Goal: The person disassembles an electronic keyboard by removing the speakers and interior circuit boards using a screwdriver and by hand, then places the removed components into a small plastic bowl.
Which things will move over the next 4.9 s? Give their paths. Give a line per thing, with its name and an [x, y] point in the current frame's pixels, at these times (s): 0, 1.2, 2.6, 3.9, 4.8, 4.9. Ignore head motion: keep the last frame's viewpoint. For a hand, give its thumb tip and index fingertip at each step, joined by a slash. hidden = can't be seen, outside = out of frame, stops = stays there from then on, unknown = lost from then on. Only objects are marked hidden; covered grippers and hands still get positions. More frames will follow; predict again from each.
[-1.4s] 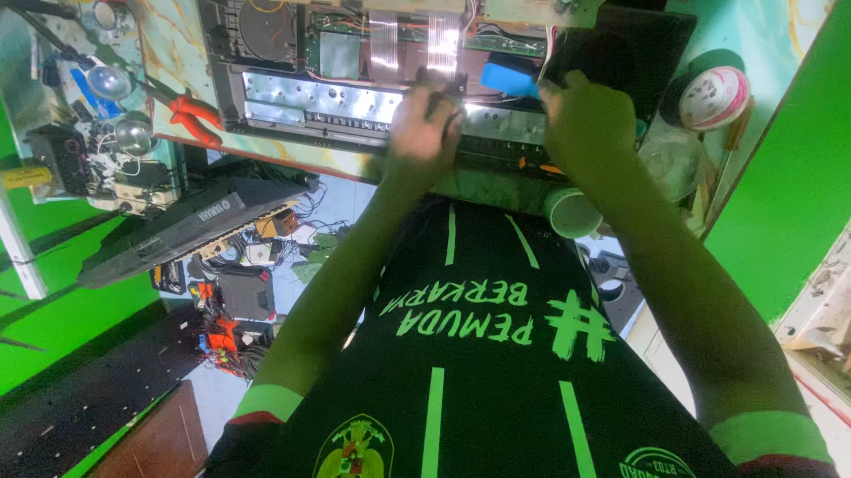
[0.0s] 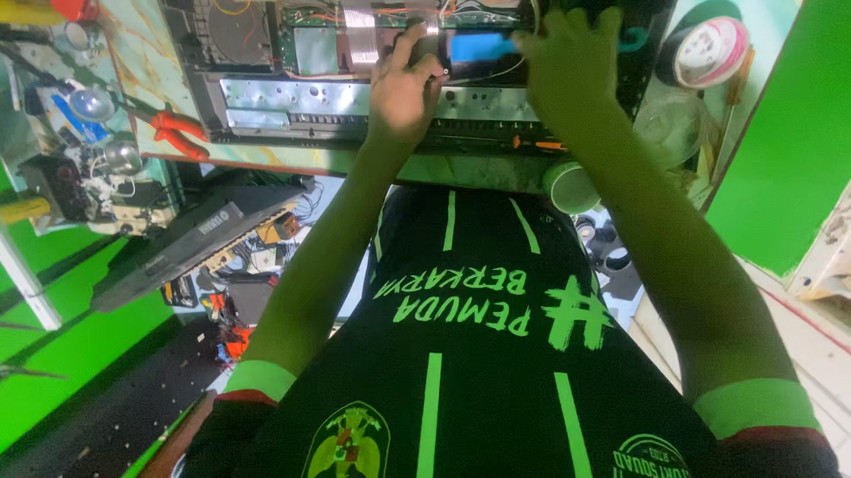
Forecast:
blue cleaning brush: [532, 44] [525, 84] [549, 80] [551, 88] [579, 95] [589, 87]
left hand: [439, 81]/[436, 73] [425, 75]/[415, 64] [425, 83]/[416, 76] [431, 92]/[413, 63] [472, 109]/[461, 88] [492, 117]/[490, 104]
right hand: [546, 65]/[522, 36] [528, 109]/[517, 83] [550, 106]/[543, 69] [569, 99]/[560, 114] [594, 114]/[590, 126] [594, 99]/[597, 107]

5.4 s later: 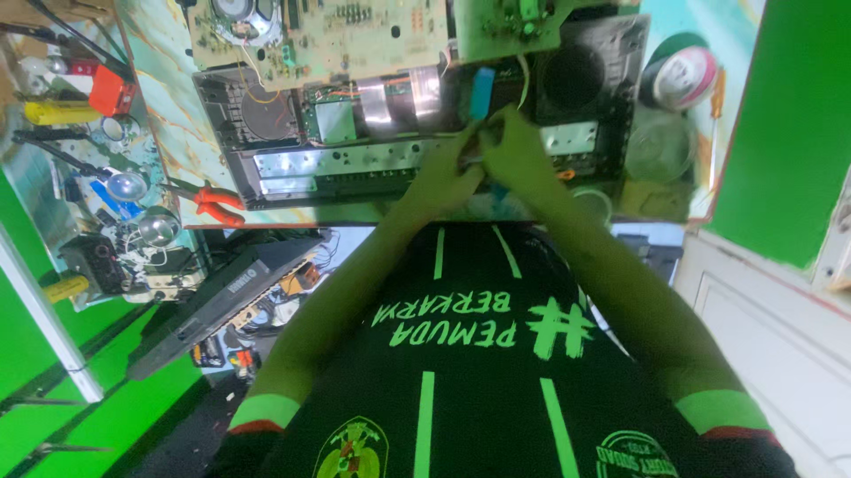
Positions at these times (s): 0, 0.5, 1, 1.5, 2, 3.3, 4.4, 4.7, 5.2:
blue cleaning brush: [487, 135] [444, 121] [454, 87] [439, 83] [450, 67] [476, 116] [442, 131] [374, 139] [296, 84]
left hand: [478, 165]/[480, 123] [438, 123]/[434, 106] [469, 81]/[464, 86] [456, 61]/[449, 86] [468, 51]/[466, 54] [465, 132]/[476, 119] [428, 161]/[437, 142] [371, 168]/[368, 132] [292, 129]/[280, 96]
right hand: [487, 136]/[492, 126] [499, 140]/[495, 128] [548, 112]/[542, 100] [541, 94]/[533, 86] [532, 94]/[525, 87] [519, 112]/[521, 70] [465, 127]/[481, 97] [396, 114]/[408, 89] [313, 58]/[316, 11]

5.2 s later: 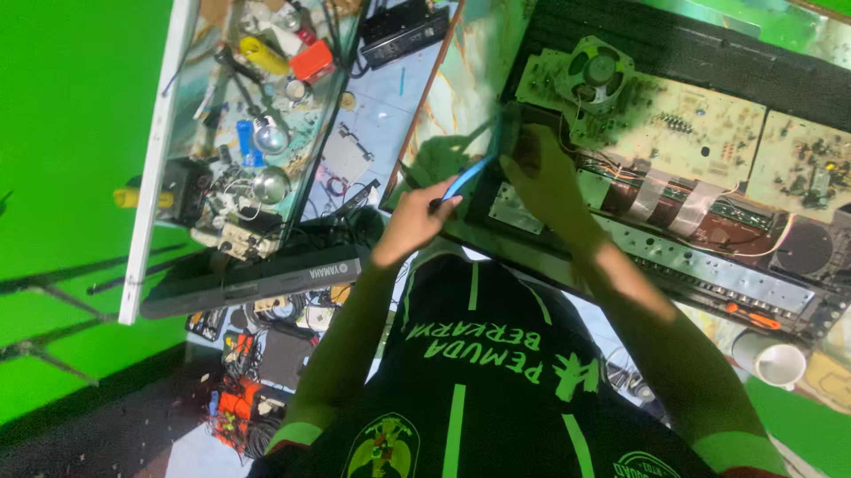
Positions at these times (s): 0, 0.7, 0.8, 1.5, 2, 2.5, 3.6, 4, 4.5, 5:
blue cleaning brush: [476, 170] [478, 121] [478, 121] [467, 117] [492, 127] stops
left hand: [458, 202]/[460, 174] [455, 152]/[461, 135] [455, 149]/[461, 135] [447, 138]/[440, 153] [519, 195]/[522, 195] [633, 244]/[625, 245] [657, 230]/[669, 222] [680, 226]/[687, 214] [745, 262]/[746, 247] [742, 293]/[720, 301]
right hand: [505, 160]/[523, 128] [470, 139]/[522, 112] [467, 140]/[522, 116] [499, 158]/[506, 176] [589, 242]/[597, 229] [726, 314]/[722, 319] [772, 300]/[779, 299] [818, 274]/[828, 269] outside [850, 343]/[846, 335]

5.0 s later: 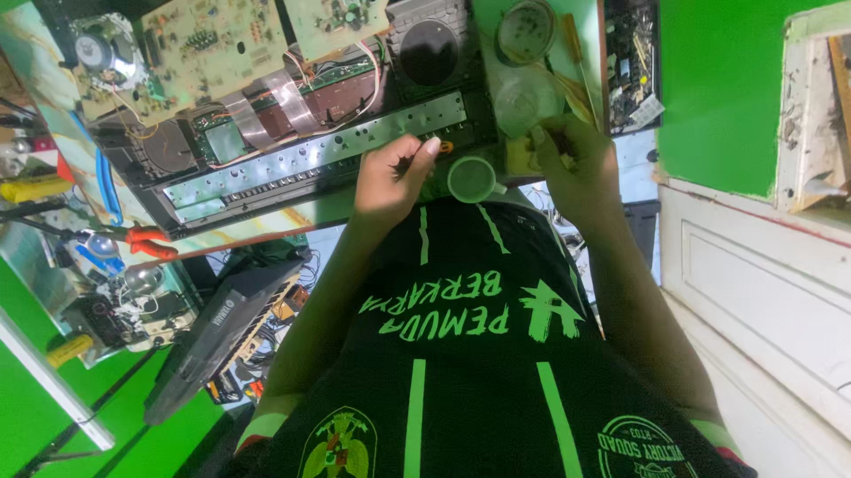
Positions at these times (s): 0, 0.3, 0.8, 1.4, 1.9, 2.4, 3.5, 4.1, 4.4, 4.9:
white mug: [471, 179] [471, 179] [464, 133] [461, 101] [511, 7] outside outside outside stops
clear plastic bowl: [527, 102] [527, 102] [527, 102] [527, 102] [527, 102] [527, 102] [527, 102] [527, 102] outside outside
left hand: [433, 150]/[429, 167] [445, 159]/[442, 142] [462, 138]/[460, 109] [457, 109]/[463, 82] [492, 55]/outside outside outside [496, 39]/[482, 31] [495, 44]/[477, 38] [489, 7]/[489, 1]
right hand: [538, 138]/[536, 131] [512, 161]/[513, 145] [502, 160]/[501, 140] [499, 128]/[499, 117] [543, 69]/[544, 59] outside outside [542, 23]/[547, 15] [528, 29]/[530, 26] outside

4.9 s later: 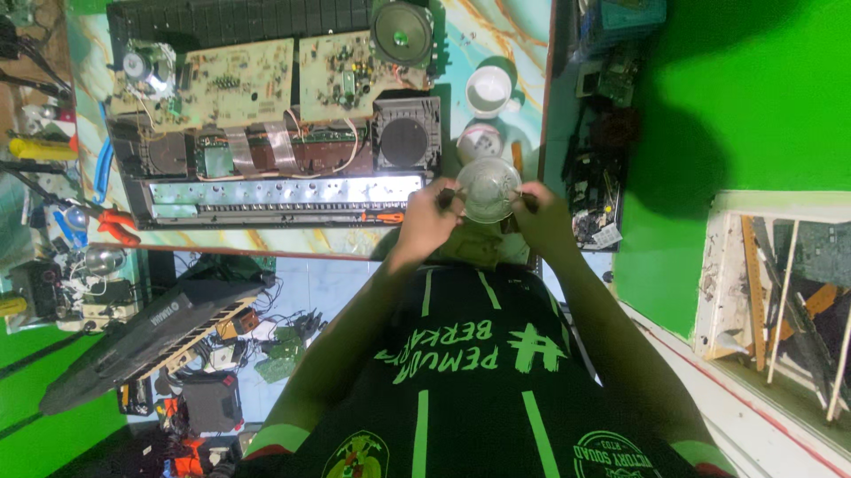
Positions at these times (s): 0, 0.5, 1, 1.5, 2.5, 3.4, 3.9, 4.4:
clear plastic bowl: [488, 190] [490, 132] [481, 62] [488, 44] [480, 39] [478, 34] [483, 30] [500, 41]
left hand: [461, 198]/[463, 191] [460, 121]/[461, 123] [447, 82]/[463, 74] [451, 73]/[466, 66] [450, 73]/[458, 51] [452, 65]/[470, 51] [460, 66]/[467, 50] [470, 74]/[478, 63]
right hand: [511, 197]/[513, 196] [513, 149]/[512, 142] [519, 33]/[517, 27] [507, 39]/[500, 33] [508, 5]/[506, 3] [515, 22]/[511, 18] [520, 26]/[514, 25] [519, 17]/[520, 9]

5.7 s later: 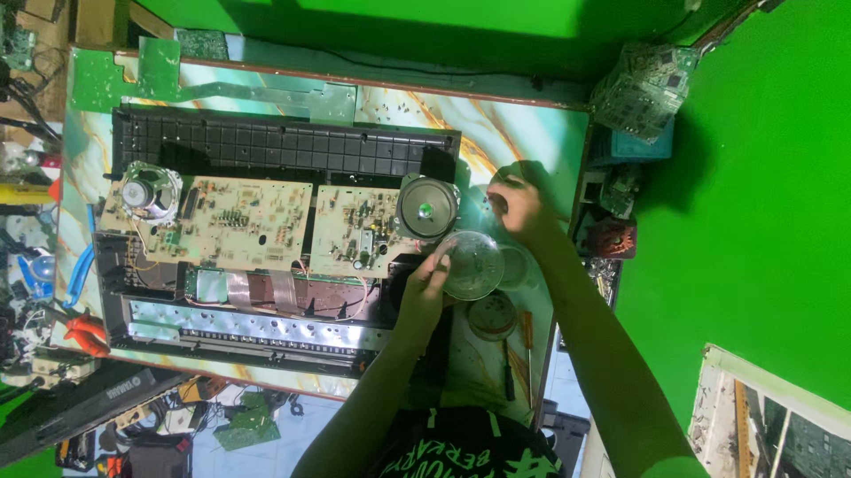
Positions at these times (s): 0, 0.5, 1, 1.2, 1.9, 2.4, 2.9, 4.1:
right hand: [496, 202]/[489, 195] [488, 265]/[485, 260] [488, 202]/[482, 194] [490, 203]/[486, 206] [486, 248]/[487, 245] [506, 217]/[497, 202] [495, 215]/[496, 210] [467, 263]/[466, 254]

